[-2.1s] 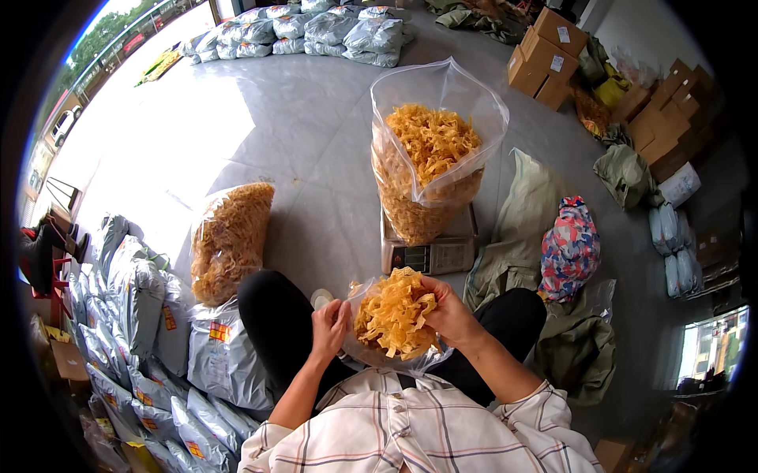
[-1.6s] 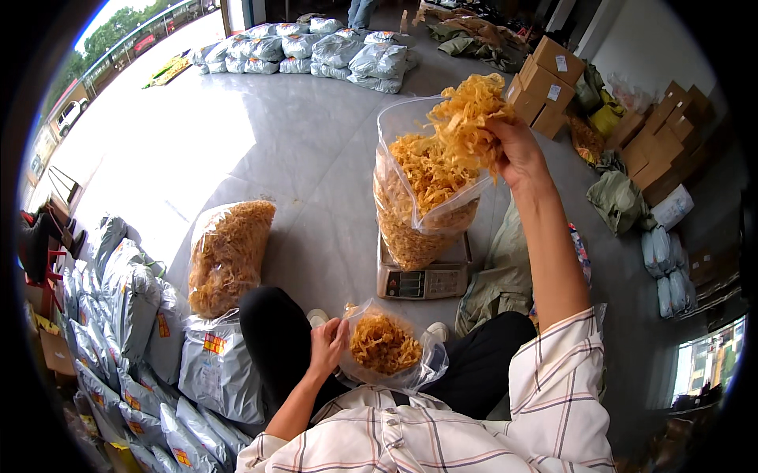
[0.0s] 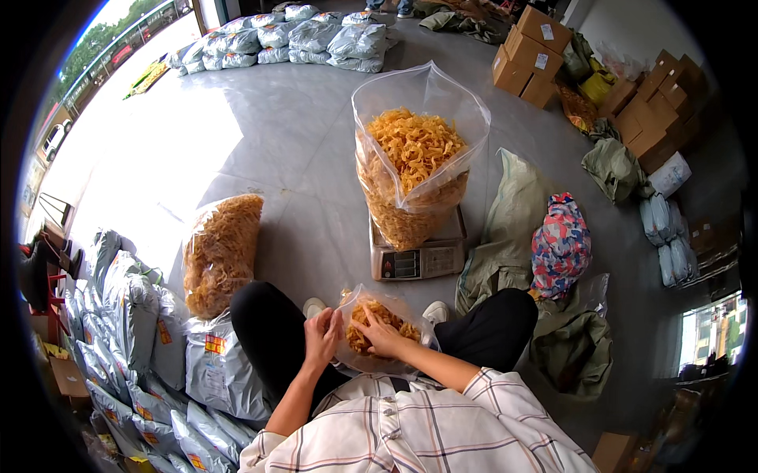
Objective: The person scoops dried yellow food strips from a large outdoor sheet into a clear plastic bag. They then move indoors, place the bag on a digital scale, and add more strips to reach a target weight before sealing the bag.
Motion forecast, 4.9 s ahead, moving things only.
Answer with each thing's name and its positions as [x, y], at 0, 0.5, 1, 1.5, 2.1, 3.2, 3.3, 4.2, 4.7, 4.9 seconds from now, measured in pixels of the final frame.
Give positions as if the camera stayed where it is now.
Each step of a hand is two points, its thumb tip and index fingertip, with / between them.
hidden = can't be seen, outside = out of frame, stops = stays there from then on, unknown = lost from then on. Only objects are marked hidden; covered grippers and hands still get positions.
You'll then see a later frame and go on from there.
left hand: [339, 310]/[340, 327] [339, 311]/[339, 328] [337, 311]/[338, 328] [339, 310]/[338, 329] [342, 310]/[342, 326] [344, 310]/[343, 326] [343, 310]/[342, 327] [346, 316]/[344, 328] [360, 325]/[345, 329] [354, 277]/[342, 271]
right hand: [372, 341]/[355, 322] [375, 351]/[353, 325] [374, 342]/[361, 330] [377, 326]/[371, 320] [396, 307]/[385, 309] [395, 348]/[387, 340] [393, 352]/[385, 342] [382, 362]/[375, 345] [435, 295]/[426, 279] [455, 253]/[450, 238]

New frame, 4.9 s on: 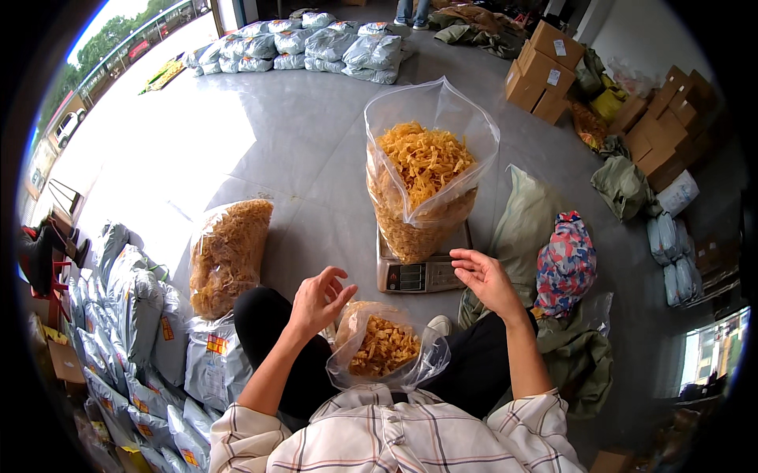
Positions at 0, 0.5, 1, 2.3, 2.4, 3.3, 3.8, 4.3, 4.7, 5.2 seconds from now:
large clear zip bag of yellow strips: [425, 175] [425, 173] [406, 167] [413, 177] [413, 179] [415, 175] [413, 167] [413, 167] [414, 170] [406, 178]
left hand: [357, 289]/[346, 282] [411, 224]/[397, 232] [415, 240]/[410, 242] [419, 257]/[420, 256] [421, 259]/[421, 258] [424, 248]/[421, 248] [422, 240]/[413, 244] [419, 241]/[411, 243] [422, 243]/[413, 246] [423, 253]/[419, 254]
right hand: [457, 269]/[452, 254] [469, 163]/[468, 143] [422, 172]/[438, 171] [438, 209]/[448, 195] [438, 211]/[448, 197] [452, 189]/[455, 169] [414, 139]/[442, 102] [424, 174]/[407, 143] [458, 193]/[460, 188] [443, 198]/[446, 197]

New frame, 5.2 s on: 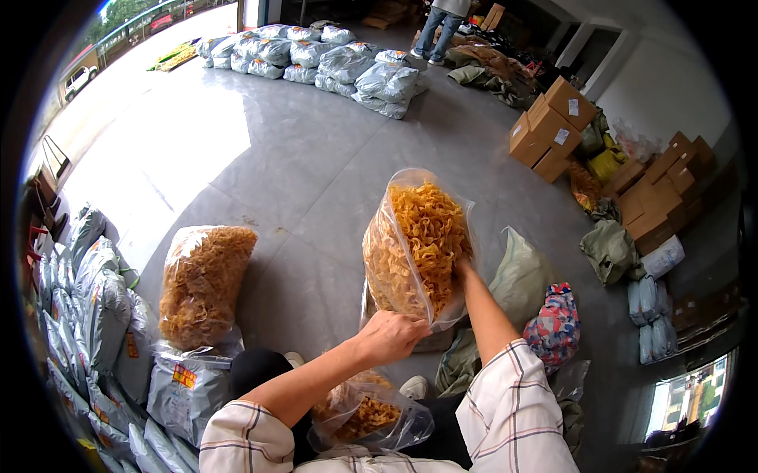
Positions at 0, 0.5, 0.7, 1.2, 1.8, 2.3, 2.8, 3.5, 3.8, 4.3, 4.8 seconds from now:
left hand: [424, 335]/[419, 334] [427, 338]/[428, 337] [416, 338]/[417, 336] [418, 333]/[420, 330] [423, 316]/[414, 317] [415, 318]/[414, 318] [414, 321]/[412, 320] [421, 326]/[419, 325] [422, 334]/[423, 332] stops
right hand: [441, 258]/[443, 257] [448, 270]/[450, 263] [436, 269]/[439, 262] [448, 262]/[449, 259] [439, 227]/[446, 211] [390, 257]/[385, 216] [429, 215]/[432, 204] [449, 258]/[446, 257] [451, 268]/[449, 266] [451, 268]/[450, 266] [450, 263]/[452, 259]

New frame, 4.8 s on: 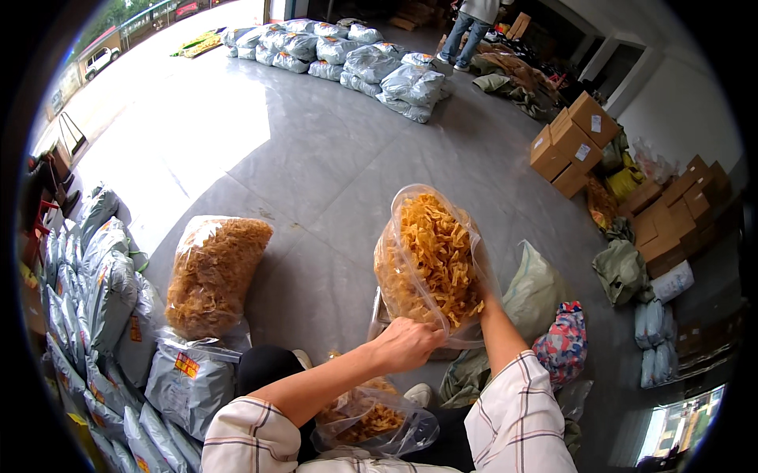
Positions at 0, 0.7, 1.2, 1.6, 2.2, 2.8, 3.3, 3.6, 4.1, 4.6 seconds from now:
large clear zip bag of yellow strips: [431, 264] [442, 248] [435, 247] [440, 248] [439, 255] [433, 253] [436, 253] [439, 254] [426, 260] [429, 265]
left hand: [428, 345]/[436, 341] [436, 330]/[437, 327] [432, 329]/[432, 327] [431, 335]/[437, 331] [428, 331]/[432, 329] [430, 337]/[435, 335] [428, 337]/[435, 333] [430, 338]/[436, 334] [432, 344]/[434, 340] [431, 344]/[437, 339]
right hand: [464, 273]/[466, 269] [479, 228]/[485, 216] [415, 230]/[442, 203] [432, 266]/[437, 236] [402, 273]/[406, 247] [421, 244]/[426, 205] [456, 240]/[458, 227] [477, 225]/[476, 236] [472, 245]/[469, 245] [472, 252]/[471, 250]

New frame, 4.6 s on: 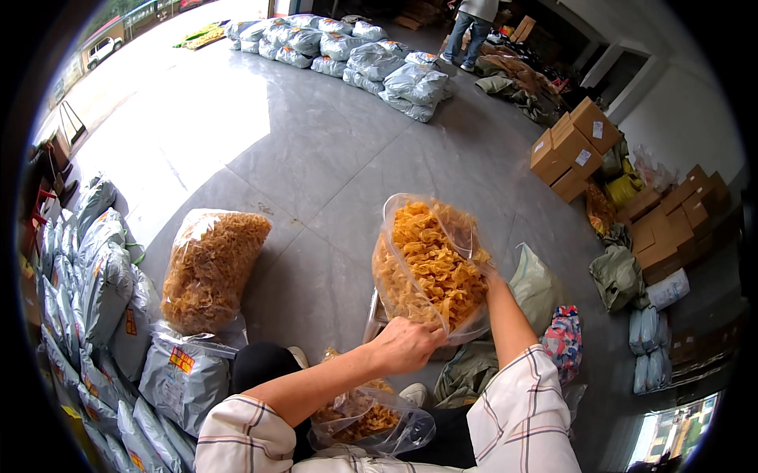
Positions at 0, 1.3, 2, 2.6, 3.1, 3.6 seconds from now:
large clear zip bag of yellow strips: [431, 266] [441, 247] [438, 251] [435, 244] [442, 252] [443, 251]
right hand: [472, 254]/[470, 252] [475, 231]/[468, 194] [439, 300]/[436, 277] [396, 279]/[393, 260] [437, 289]/[429, 281] [482, 225]/[460, 205]

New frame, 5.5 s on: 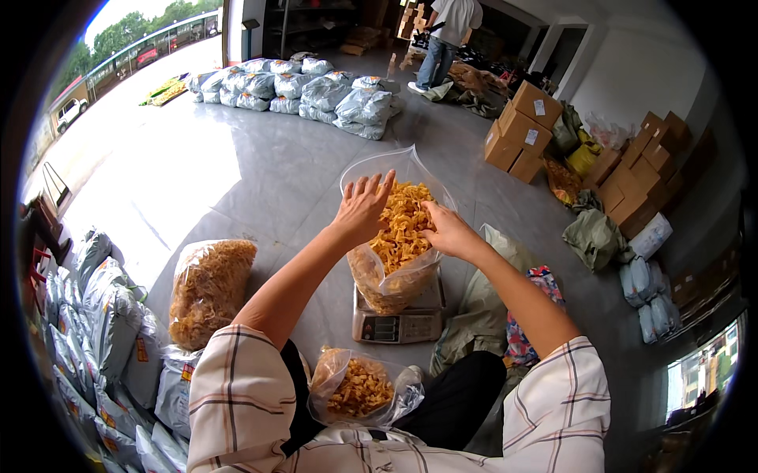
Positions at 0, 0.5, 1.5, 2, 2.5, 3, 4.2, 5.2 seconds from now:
large clear zip bag of yellow strips: [397, 233] [395, 233] [384, 225] [293, 225] [240, 258] [243, 253] [247, 250] [250, 261]
left hand: [382, 221]/[392, 173] [380, 285]/[356, 254] [381, 277]/[379, 293] [267, 262]/[266, 276] [217, 300]/[216, 305] [217, 299]/[216, 304] [218, 317]/[217, 316] [227, 329]/[222, 334]
right hand: [423, 229]/[424, 204] [383, 233]/[382, 206] [426, 154]/[422, 165] [357, 127]/[351, 136] [279, 263]/[264, 239] [243, 285]/[224, 269] [219, 310]/[216, 308] [241, 302]/[237, 300]

